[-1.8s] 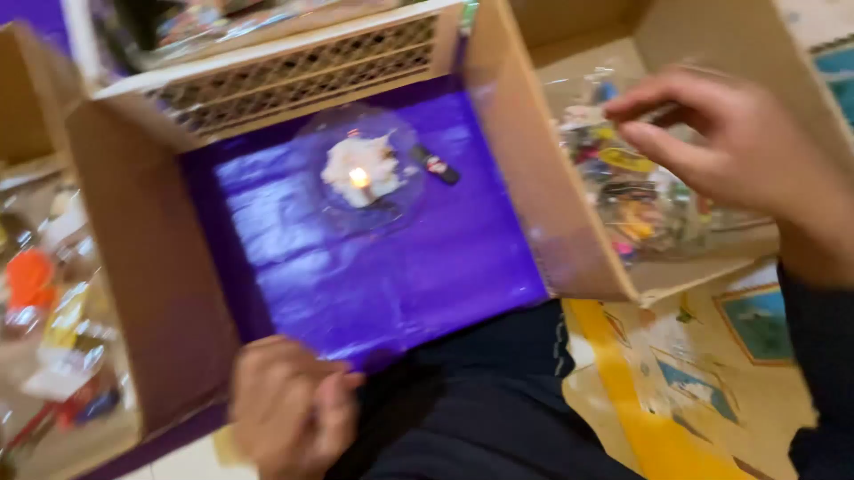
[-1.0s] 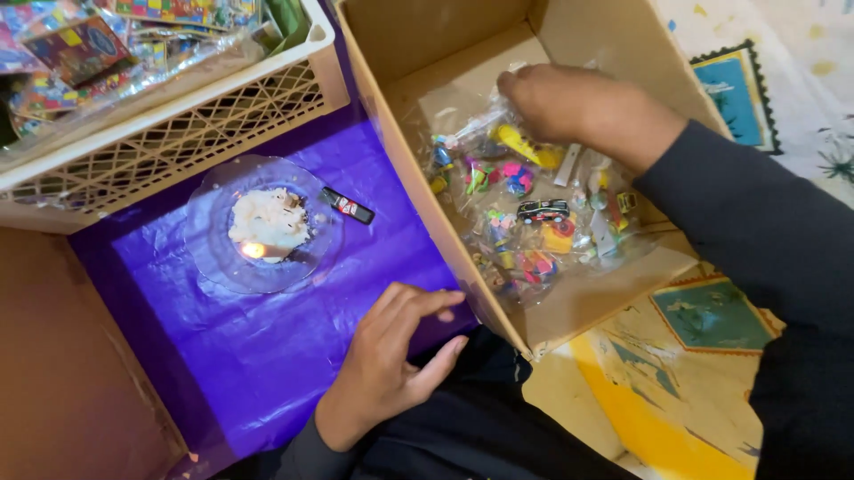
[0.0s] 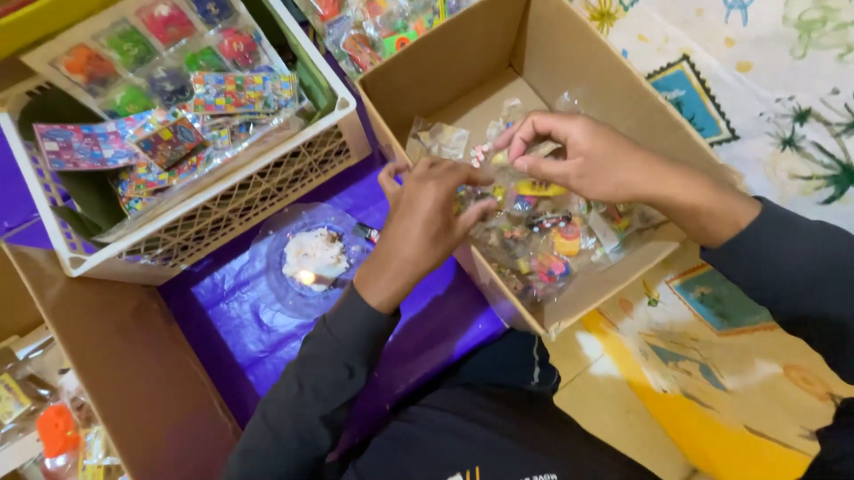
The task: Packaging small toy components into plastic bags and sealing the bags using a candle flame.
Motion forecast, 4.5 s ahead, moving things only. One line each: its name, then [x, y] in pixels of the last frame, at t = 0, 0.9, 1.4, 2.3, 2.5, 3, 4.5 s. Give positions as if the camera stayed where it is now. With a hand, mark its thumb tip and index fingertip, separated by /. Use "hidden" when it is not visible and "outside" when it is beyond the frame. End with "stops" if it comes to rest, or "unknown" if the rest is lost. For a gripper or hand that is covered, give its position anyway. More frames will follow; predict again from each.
clear plastic bag with yellow and blue-green toy pieces: [491, 187] [441, 334] [355, 369] [351, 393] [356, 390] [350, 400] [349, 397]
left hand: [493, 210]/[489, 185] [424, 327]/[431, 311] [320, 365]/[324, 351] [321, 370]/[321, 363] [337, 370]/[320, 366] [329, 376]/[333, 374] [329, 401]/[330, 372]
right hand: [515, 163]/[511, 157] [477, 298]/[483, 298] [356, 334]/[358, 336] [349, 353]/[348, 349] [358, 353]/[352, 337] [347, 372]/[333, 368] [361, 365]/[338, 347]

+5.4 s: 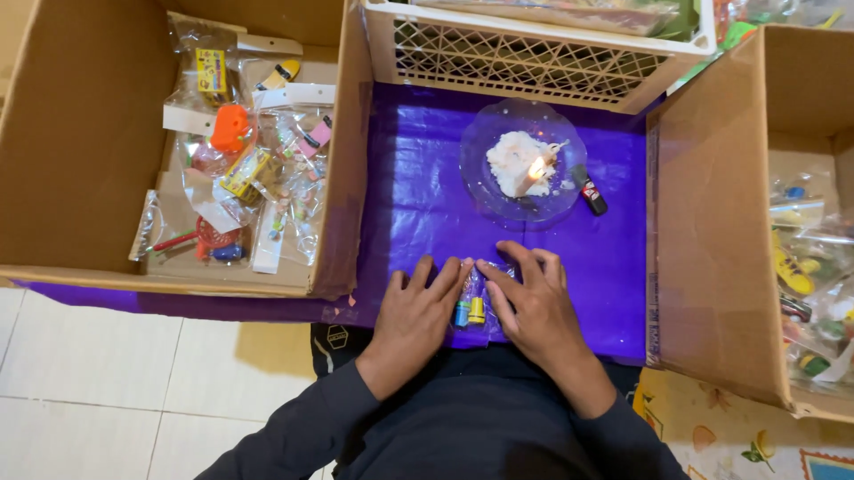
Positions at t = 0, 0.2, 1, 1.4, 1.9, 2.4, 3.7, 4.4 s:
left hand: [442, 298]/[468, 266] [442, 297]/[465, 266] [469, 265]/[468, 259] [460, 265]/[468, 266] [463, 273]/[459, 275] [458, 279]/[458, 276] [457, 286]/[469, 276] [453, 292]/[474, 277]
right hand: [490, 285]/[479, 266] [502, 278]/[490, 266] [499, 276]/[500, 266] [504, 276]/[497, 269] [510, 281]/[497, 275] [509, 279]/[500, 281] [511, 290]/[507, 283] [495, 291]/[488, 280]

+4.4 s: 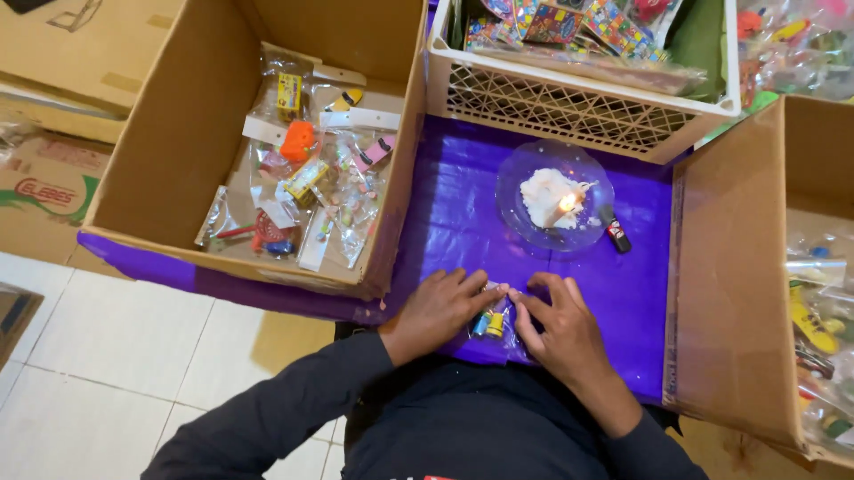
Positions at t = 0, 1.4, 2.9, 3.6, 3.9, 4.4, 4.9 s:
clear plastic bag with yellow and blue-green toy pieces: [494, 319] [495, 313] [504, 315] [511, 321] [511, 323] [512, 325] [501, 316]
left hand: [480, 304]/[501, 293] [474, 292]/[486, 288] [490, 279]/[491, 276] [494, 294]/[488, 286] [494, 298]/[490, 285] [493, 296]/[489, 297] [488, 289]/[487, 293]
right hand: [520, 307]/[513, 297] [515, 300]/[512, 291] [539, 292]/[537, 286] [529, 293]/[525, 282] [529, 297]/[530, 288] [537, 300]/[527, 297] [535, 305]/[521, 298]

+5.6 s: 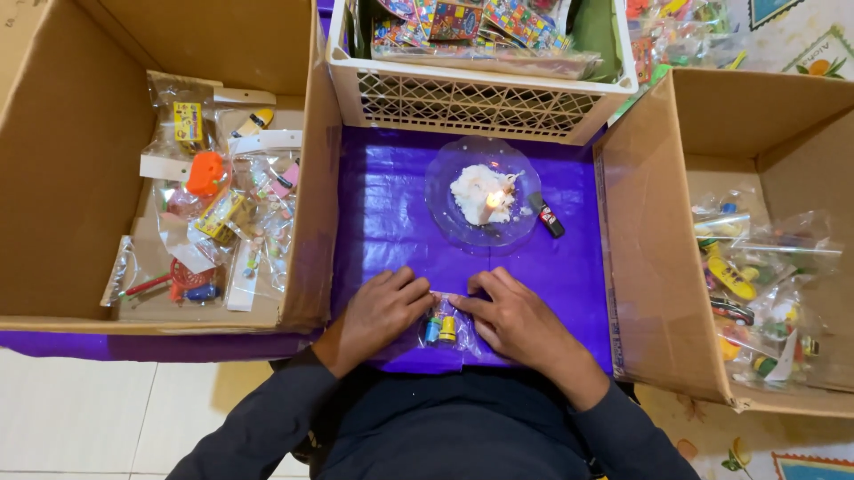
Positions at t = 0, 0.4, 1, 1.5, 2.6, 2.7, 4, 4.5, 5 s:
clear plastic bag with yellow and blue-green toy pieces: [447, 323] [447, 324] [446, 322] [449, 322] [447, 322] [448, 323] [447, 323] [442, 319] [453, 296]
left hand: [431, 306]/[427, 307] [426, 309]/[434, 303] [423, 300]/[432, 298] [407, 307]/[428, 300] [401, 314]/[427, 301] [401, 314]/[426, 301] [397, 315]/[430, 299] [417, 297]/[431, 284] [455, 294]/[449, 291]
right hand: [473, 315]/[456, 305] [464, 312]/[455, 302] [455, 310]/[456, 305] [481, 310]/[481, 306] [470, 309]/[467, 305] [479, 308]/[477, 305] [469, 309]/[482, 311] [455, 302]/[459, 301] [461, 291]/[462, 279]

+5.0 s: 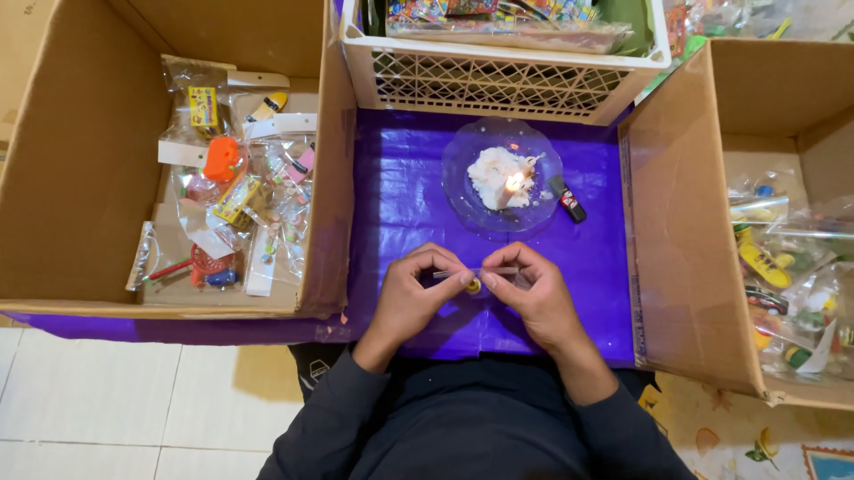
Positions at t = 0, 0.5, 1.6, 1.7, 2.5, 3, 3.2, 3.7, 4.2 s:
clear plastic bag with yellow and blue-green toy pieces: [472, 283] [476, 258] [486, 233] [486, 233] [474, 231] [470, 228] [471, 226] [480, 223] [501, 219]
left hand: [474, 280]/[468, 277] [468, 244]/[468, 235] [456, 215]/[456, 210] [455, 215]/[455, 211] [444, 208]/[445, 206] [437, 209]/[437, 207] [437, 207]/[438, 205] [445, 202]/[446, 205] [471, 193]/[471, 197]
right hand: [480, 277]/[482, 265] [508, 240]/[507, 241] [514, 206]/[519, 207] [513, 206]/[519, 209] [507, 201]/[514, 207] [501, 196]/[499, 201] [502, 195]/[500, 199] [512, 192]/[510, 195] [534, 187]/[536, 198]

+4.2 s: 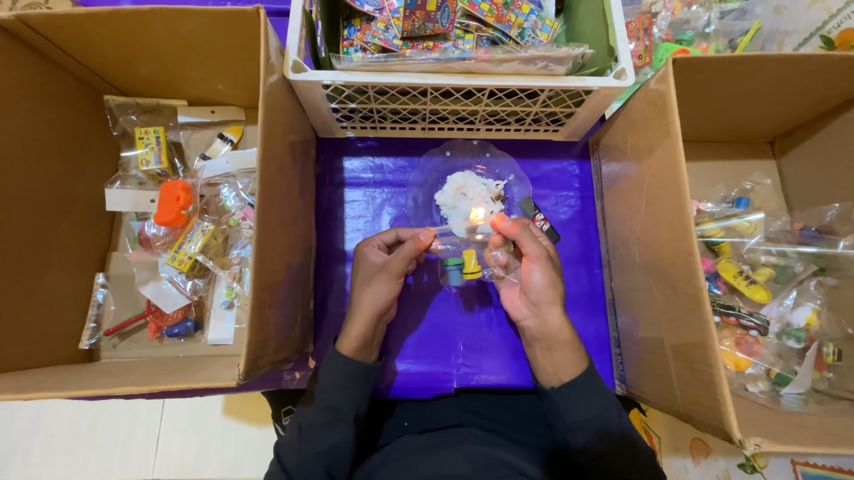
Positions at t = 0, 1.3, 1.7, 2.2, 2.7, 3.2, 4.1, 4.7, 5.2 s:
clear plastic bag with yellow and blue-green toy pieces: [467, 257] [508, 252] [491, 249] [467, 251] [427, 259] [449, 254] [506, 259] [469, 252] [435, 308]
left hand: [432, 234]/[433, 236] [483, 220]/[476, 225] [468, 218]/[463, 218] [441, 219]/[437, 219] [394, 232]/[391, 233] [417, 225]/[415, 229] [486, 228]/[475, 225] [445, 220]/[436, 216] [415, 288]/[413, 277]
right hand: [500, 220]/[502, 231] [549, 228]/[546, 233] [532, 224]/[528, 227] [509, 221]/[505, 227] [467, 230]/[464, 234] [486, 225]/[489, 236] [552, 243]/[547, 251] [512, 228]/[510, 240] [478, 324]/[485, 288]

